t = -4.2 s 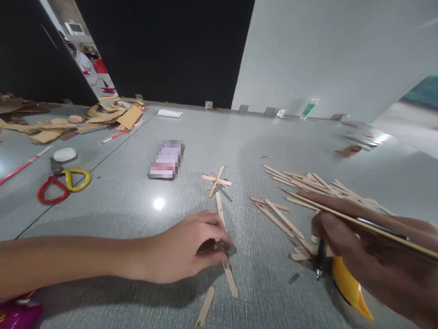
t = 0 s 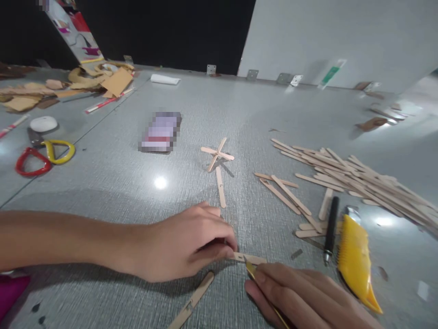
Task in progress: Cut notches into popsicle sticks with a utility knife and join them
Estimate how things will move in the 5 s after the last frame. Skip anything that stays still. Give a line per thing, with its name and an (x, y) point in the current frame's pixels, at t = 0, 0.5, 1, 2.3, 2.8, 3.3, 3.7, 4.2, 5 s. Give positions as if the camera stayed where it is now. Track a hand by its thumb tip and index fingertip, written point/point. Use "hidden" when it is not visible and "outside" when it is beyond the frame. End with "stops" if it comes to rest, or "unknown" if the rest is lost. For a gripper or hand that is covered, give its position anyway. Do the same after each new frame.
slim gold utility knife: hidden hidden (291, 304) (325, 293) (320, 293) (315, 292) (311, 298) (325, 300) (353, 306)
left hand: (237, 251)/(233, 262) (232, 253)/(231, 262) (233, 253)/(230, 264) (234, 251)/(230, 263) (234, 249)/(232, 261) (240, 261)/(236, 260) (237, 255)/(232, 265) stops

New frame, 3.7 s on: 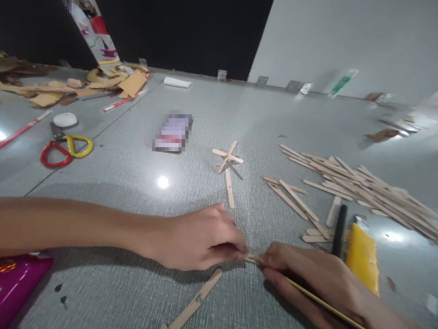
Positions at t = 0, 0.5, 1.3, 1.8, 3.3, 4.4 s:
slim gold utility knife: (318, 300) (331, 302) (360, 310) (310, 313) (326, 318) (313, 318)
right hand: (265, 266)/(275, 289) (268, 265)/(280, 288) (278, 268)/(288, 289) (274, 285)/(266, 295) (280, 279)/(278, 301) (265, 278)/(267, 293)

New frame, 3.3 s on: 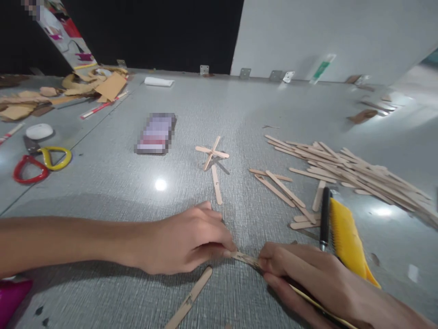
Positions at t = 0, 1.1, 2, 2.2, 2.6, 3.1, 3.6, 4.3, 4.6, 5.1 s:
slim gold utility knife: (315, 302) (303, 304) (354, 253) (352, 245) (356, 250) (334, 232) (301, 227) (301, 224) (298, 218) (296, 236)
notched popsicle stick: (240, 256) (239, 257) (239, 228) (239, 222) (238, 220) (237, 219) (236, 219) (233, 219) (235, 224) (239, 231)
left hand: (233, 251)/(231, 263) (234, 253)/(227, 263) (229, 228)/(230, 235) (225, 221)/(228, 226) (224, 220)/(229, 224) (223, 218)/(227, 222) (218, 217)/(232, 226) (219, 216)/(226, 220) (216, 223)/(226, 233) (227, 215)/(232, 206)
right hand: (270, 270)/(269, 292) (255, 271)/(259, 285) (303, 230)/(287, 215) (328, 220)/(293, 202) (298, 219)/(278, 205) (295, 218)/(286, 224) (288, 218)/(269, 206) (288, 213)/(270, 211) (289, 213)/(274, 211) (283, 230)/(274, 232)

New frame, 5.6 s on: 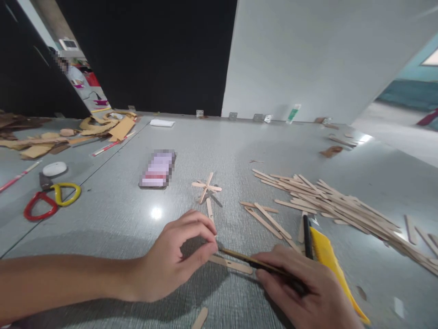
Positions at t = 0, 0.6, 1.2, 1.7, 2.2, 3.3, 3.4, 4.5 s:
slim gold utility knife: (264, 266) (267, 266) (274, 260) (308, 274) (308, 294) (264, 301) (263, 301) (300, 307)
notched popsicle stick: (228, 263) (228, 263) (228, 263) (229, 277) (227, 292) (225, 278) (226, 278) (226, 307)
left hand: (214, 243)/(214, 254) (216, 248)/(220, 255) (217, 247)/(219, 254) (219, 266)/(229, 273) (220, 273)/(228, 290) (219, 272)/(217, 281) (222, 271)/(217, 282) (219, 309)/(218, 313)
right hand: (257, 268)/(248, 263) (255, 265)/(256, 278) (271, 259)/(264, 238) (271, 246)/(260, 272) (254, 271)/(252, 274) (254, 292)/(240, 287) (253, 288)/(239, 287) (256, 275)/(261, 291)

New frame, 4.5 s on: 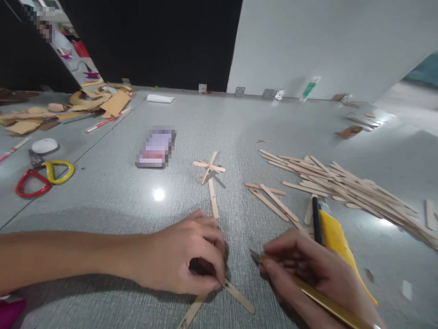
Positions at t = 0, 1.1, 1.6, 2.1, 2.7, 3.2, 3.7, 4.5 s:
slim gold utility knife: (315, 294) hidden hidden (265, 246) (288, 310) stops
notched popsicle stick: (228, 285) (230, 245) (236, 263) (236, 256) (231, 245) (228, 244) (226, 244) (223, 245)
plain popsicle stick: (279, 202) (279, 202) (279, 202) (279, 202) (279, 198) (265, 233) (257, 235) (246, 235)
left hand: (221, 287)/(220, 290) (227, 240)/(221, 257) (230, 260)/(239, 264) (226, 256)/(236, 254) (219, 240)/(227, 254) (221, 238)/(221, 256) (220, 238)/(217, 255) (218, 236)/(219, 247)

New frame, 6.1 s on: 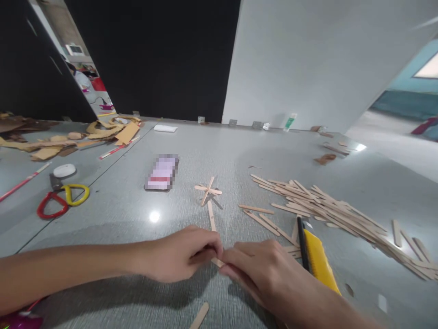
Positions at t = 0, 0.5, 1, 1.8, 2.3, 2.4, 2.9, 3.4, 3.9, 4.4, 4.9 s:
notched popsicle stick: (217, 261) (219, 266) hidden hidden (214, 262) (219, 259) (224, 254) (224, 253) (222, 263) (221, 263) (240, 264)
left hand: (215, 257)/(217, 266) (208, 259)/(206, 268) (192, 264)/(200, 267) (188, 263)/(198, 269) (215, 255)/(205, 267) (221, 251)/(209, 264) (219, 244)/(206, 262) (221, 251)/(222, 257) (224, 271)/(223, 273) (220, 276)/(216, 273) (221, 265)/(239, 269)
right hand: (224, 264)/(227, 277) (259, 279)/(234, 293) unknown

